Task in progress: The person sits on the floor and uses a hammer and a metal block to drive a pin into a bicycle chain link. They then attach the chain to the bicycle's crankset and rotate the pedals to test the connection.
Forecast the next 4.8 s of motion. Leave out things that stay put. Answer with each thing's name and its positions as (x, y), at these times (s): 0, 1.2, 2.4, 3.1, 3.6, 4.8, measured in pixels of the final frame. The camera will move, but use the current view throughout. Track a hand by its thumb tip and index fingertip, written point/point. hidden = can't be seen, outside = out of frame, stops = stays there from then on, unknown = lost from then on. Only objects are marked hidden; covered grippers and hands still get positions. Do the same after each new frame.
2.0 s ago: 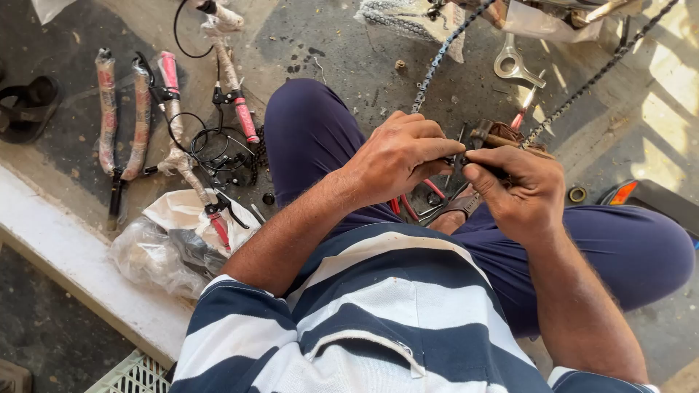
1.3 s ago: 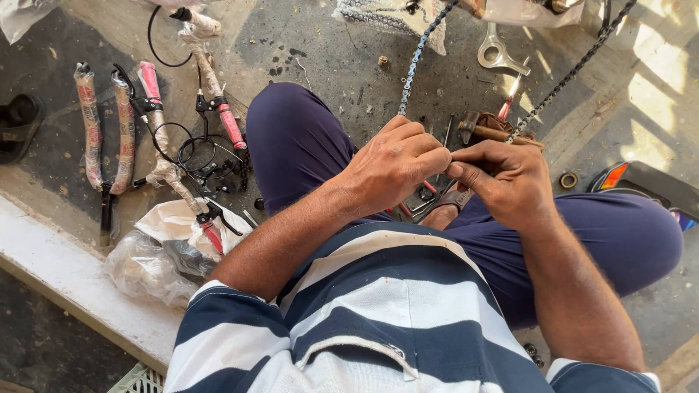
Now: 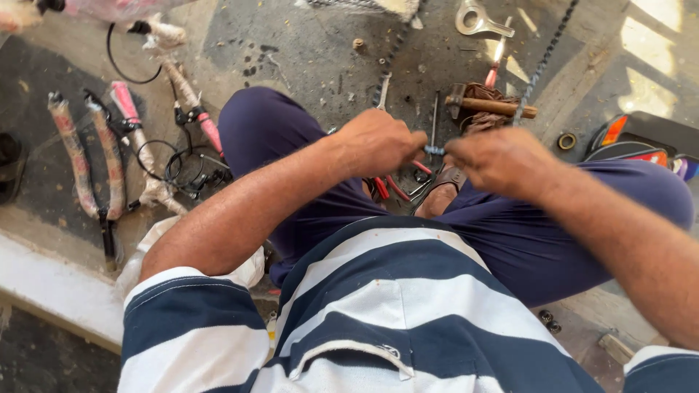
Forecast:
bicycle chain: (435, 150) (480, 100) (464, 80) (464, 84) (462, 82) (473, 73)
metal block: hidden (527, 192) (527, 192) (527, 192) (527, 192) (464, 68)
left hand: (418, 157)/(411, 147) (471, 95)/(465, 95) (455, 86)/(450, 91) (453, 85)/(451, 91) (451, 83)/(449, 90) (457, 79)/(454, 85)
right hand: (453, 164)/(456, 160) (498, 107)/(497, 101) (500, 218)/(513, 218) (510, 203)/(524, 203) (497, 205)/(514, 206) (472, 79)/(476, 80)

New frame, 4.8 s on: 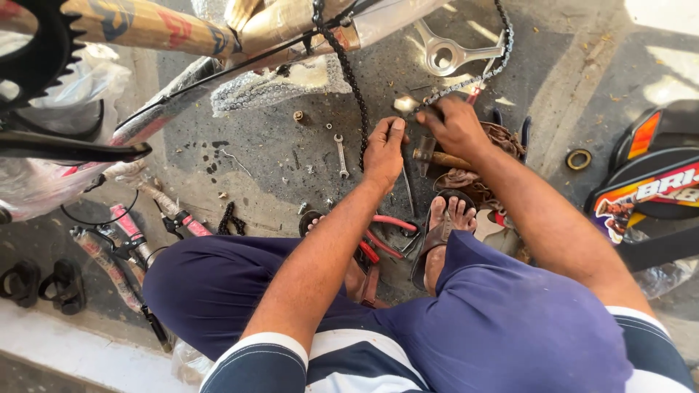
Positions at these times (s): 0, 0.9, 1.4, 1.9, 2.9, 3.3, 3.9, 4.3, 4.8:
bicycle chain: (424, 104) (410, 112) (408, 113) (406, 112) (404, 115) (405, 117) (413, 117) (414, 113) (420, 114)
wooden-handled hammer: (448, 159) (448, 159) (441, 165) (446, 139) (424, 129) (416, 126) (419, 123) (426, 156) (398, 146)
left hand: (401, 123)/(406, 125) (386, 111)/(389, 119) (388, 112)/(390, 118) (388, 113)/(388, 119) (390, 122)/(387, 124) (392, 123)/(388, 124) (396, 122)/(399, 121) (397, 120)/(401, 119) (403, 120)/(403, 119)
right hand: (421, 115)/(433, 107) (429, 113)/(430, 107) (444, 179)/(453, 158) (446, 154)/(455, 141) (438, 140)/(445, 118) (440, 134)/(447, 115) (443, 137)/(452, 115) (446, 167)/(452, 155) (435, 113)/(430, 92)

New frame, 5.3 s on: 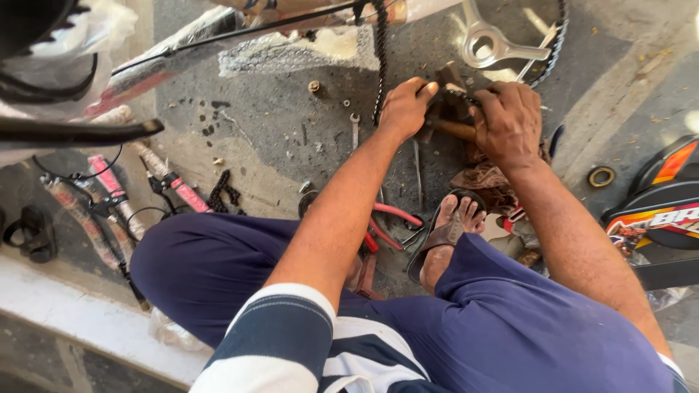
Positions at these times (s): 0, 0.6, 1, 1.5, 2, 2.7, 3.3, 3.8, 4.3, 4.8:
bicycle chain: (457, 92) (453, 71) (453, 71) (471, 75) (462, 87) stops
wooden-handled hammer: (457, 129) (457, 138) (533, 117) (533, 117) (533, 117) (533, 117) (533, 117) (467, 136) (495, 120) (509, 109)
left hand: (435, 84)/(428, 87) (389, 153)/(381, 138) (429, 139)/(421, 138) (464, 78)/(449, 50) (444, 84)/(439, 79) (444, 86)/(440, 84) stops
right hand: (472, 109)/(478, 99) (468, 153)/(456, 136) (439, 160)/(437, 137) (487, 102)/(494, 87) (480, 111)/(487, 95) (464, 97)/(470, 82) (462, 98)/(475, 75) (468, 161)/(477, 147) (496, 137)/(510, 111) (506, 130)/(518, 108)

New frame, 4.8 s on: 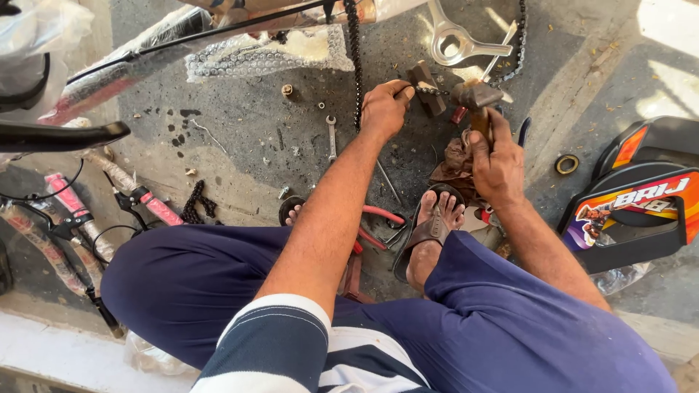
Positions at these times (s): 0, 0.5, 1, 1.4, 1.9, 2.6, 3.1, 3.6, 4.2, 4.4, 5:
bicycle chain: (426, 87) (426, 91) (428, 89) (432, 89) (428, 88) (430, 92) (428, 92) (431, 93) (431, 56) (431, 57) (431, 65)
wooden-handled hammer: (478, 114) (486, 93) (481, 103) (500, 128) (474, 123) (524, 129) (533, 115) (452, 158) (462, 149) stops
left hand: (412, 90)/(408, 87) (416, 94)/(411, 85) (416, 92)/(412, 85) (416, 91)/(413, 83) (415, 91)/(415, 88) (415, 95)/(414, 86) (415, 93)/(412, 84) (414, 94)/(413, 88) (404, 58)/(408, 49) (403, 60)/(405, 51) (404, 64)/(407, 63)
right hand: (476, 128)/(486, 106) (485, 109)/(500, 79) (473, 121)/(492, 91) (476, 124)/(489, 98) (465, 124)/(472, 99) (491, 139)/(490, 123) (493, 135)/(502, 112) (436, 165)/(440, 142) (393, 127)/(376, 105) (386, 124)/(369, 112) (434, 88)/(437, 77)

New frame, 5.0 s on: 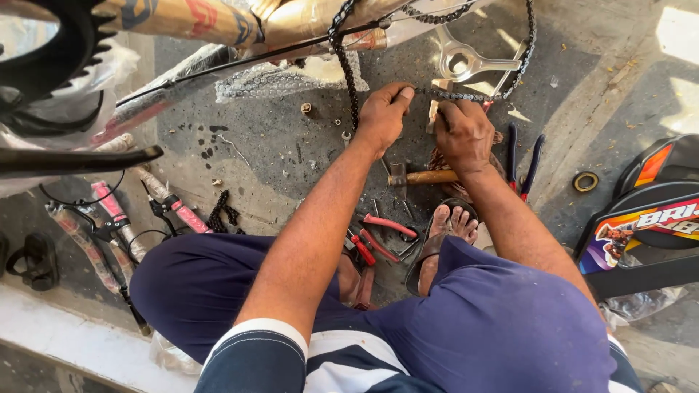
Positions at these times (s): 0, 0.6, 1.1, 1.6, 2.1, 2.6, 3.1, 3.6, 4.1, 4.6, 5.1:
bicycle chain: (435, 93) (437, 115) (435, 113) (436, 111) (434, 111) (430, 111) (429, 113) (434, 116) (440, 138) (446, 149) (516, 185)
wooden-handled hammer: (430, 177) (430, 177) (430, 177) (423, 176) (433, 160) (459, 130) (459, 122) (439, 160) (462, 181) stops
left hand: (410, 93)/(414, 91) (421, 108)/(424, 108) (418, 108)/(422, 108) (416, 108)/(420, 108) (414, 110)/(418, 109) (413, 110)/(416, 110) (413, 109)/(413, 108) (416, 115)/(419, 112) (425, 141)/(428, 130) (436, 148)/(437, 146) (449, 213)/(444, 201)
right hand: (439, 114)/(442, 104) (454, 122)/(457, 114) (451, 122)/(456, 114) (421, 172)/(421, 161) (436, 173)/(442, 169) (466, 141)/(474, 121) (467, 136)/(476, 115) (441, 169)/(447, 147) (457, 146)/(456, 137) (457, 155)/(456, 146) (584, 169)/(588, 159)

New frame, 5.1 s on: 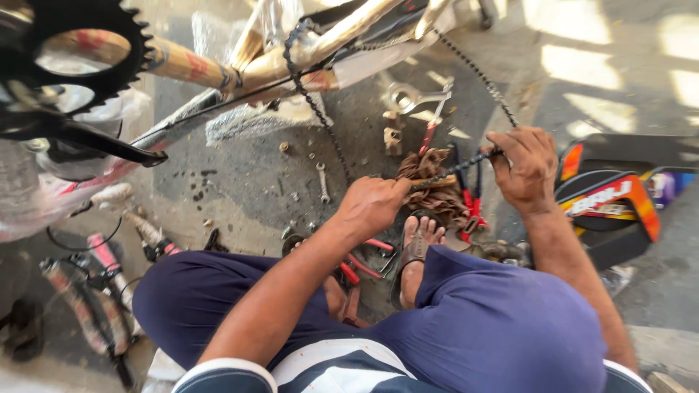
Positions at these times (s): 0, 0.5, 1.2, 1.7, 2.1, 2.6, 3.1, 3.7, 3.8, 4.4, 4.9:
bicycle chain: (450, 169) (461, 177) (416, 179) (437, 198) (438, 210) (437, 211) (436, 214) (468, 213) (549, 226) (446, 301) (384, 264)
left hand: (405, 200)/(400, 192) (400, 207)/(392, 181) (347, 207)/(340, 189) (425, 216)/(421, 187) (422, 228)/(417, 211) (422, 228)/(417, 214) (408, 238)/(400, 218) (448, 269)/(459, 237) (498, 305)/(525, 284) (417, 365)/(414, 345) (360, 295)/(361, 267)
right hand: (492, 151)/(492, 141) (530, 185)/(526, 165) (488, 181)/(481, 159) (457, 213)/(448, 197) (462, 216)/(453, 197) (462, 217)/(453, 197) (476, 212)/(468, 195) (488, 198)/(483, 174) (556, 176)/(551, 162) (484, 236)/(478, 224) (418, 265)/(401, 237)

